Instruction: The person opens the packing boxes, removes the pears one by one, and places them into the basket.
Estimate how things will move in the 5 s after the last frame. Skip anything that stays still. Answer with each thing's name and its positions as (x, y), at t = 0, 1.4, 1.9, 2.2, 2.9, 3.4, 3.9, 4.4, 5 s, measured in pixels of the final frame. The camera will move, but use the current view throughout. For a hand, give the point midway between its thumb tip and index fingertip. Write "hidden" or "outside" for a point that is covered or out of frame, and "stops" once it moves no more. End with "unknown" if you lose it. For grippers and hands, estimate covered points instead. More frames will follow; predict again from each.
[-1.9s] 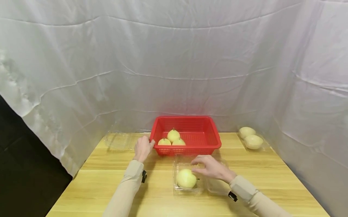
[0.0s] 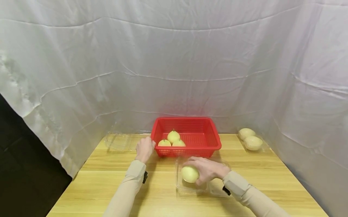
yellow pear: (190, 174) (189, 139) (189, 137) (190, 139) (192, 142) (192, 143) stops
right hand: (191, 174) (189, 137) (188, 135) (189, 136) (190, 140) (190, 142) (190, 143) (193, 142) (196, 140)

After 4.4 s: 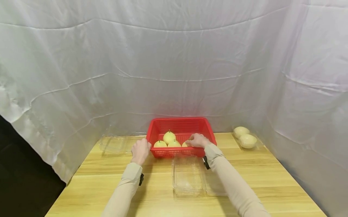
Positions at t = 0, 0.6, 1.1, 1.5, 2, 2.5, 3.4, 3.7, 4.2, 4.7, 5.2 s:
open clear plastic clamshell box: (202, 177) (202, 177) (202, 177) (202, 177) (202, 177) (202, 177) (195, 177) (189, 177) (171, 176) (158, 176) (139, 175)
left hand: (148, 146) (148, 146) (149, 144) (153, 144) (156, 147) (170, 158) (167, 166) (161, 167) (145, 168) (132, 167) (114, 165)
right hand: (189, 142) (192, 140) (201, 138) (206, 140) (208, 144) (209, 148) stops

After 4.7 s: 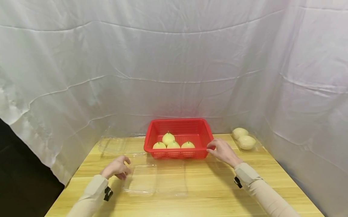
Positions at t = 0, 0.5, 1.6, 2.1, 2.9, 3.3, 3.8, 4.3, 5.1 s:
open clear plastic clamshell box: (157, 177) (138, 176) (116, 172) stops
left hand: (131, 168) (113, 167) (87, 163) (88, 161) (124, 148) (140, 148) (143, 146) (147, 146) (148, 145)
right hand: (208, 149) (208, 149) (208, 150) (208, 149) (209, 148) (211, 146) (222, 140) (238, 144) (241, 141)

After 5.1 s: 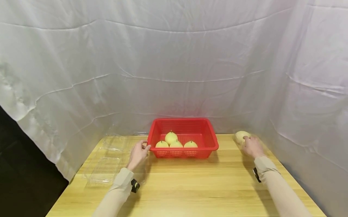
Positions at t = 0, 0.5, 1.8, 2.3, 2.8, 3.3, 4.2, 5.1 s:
clear plastic box with two pears: (248, 142) (247, 147) (243, 156) (236, 162) (232, 166) (229, 173) (210, 176) (193, 173)
left hand: (150, 144) (151, 144) (151, 143) (151, 143) (151, 144) (157, 147) (162, 150) (164, 151)
right hand: (245, 142) (242, 141) (233, 145) (229, 152) (224, 157) (217, 163) (201, 173) (184, 171)

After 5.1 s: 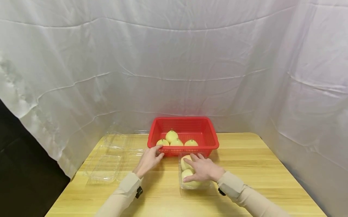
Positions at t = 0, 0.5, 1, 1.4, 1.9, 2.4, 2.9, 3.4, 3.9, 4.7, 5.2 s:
left hand: (165, 150) (173, 172) (178, 178) (178, 178) (178, 176) (177, 173) (178, 175) (179, 184) (178, 183) (176, 160) (177, 159)
right hand: (184, 169) (180, 170) (180, 179) (179, 178) (179, 177) (179, 177) (179, 177) (178, 177) (177, 176) (176, 177) (179, 179)

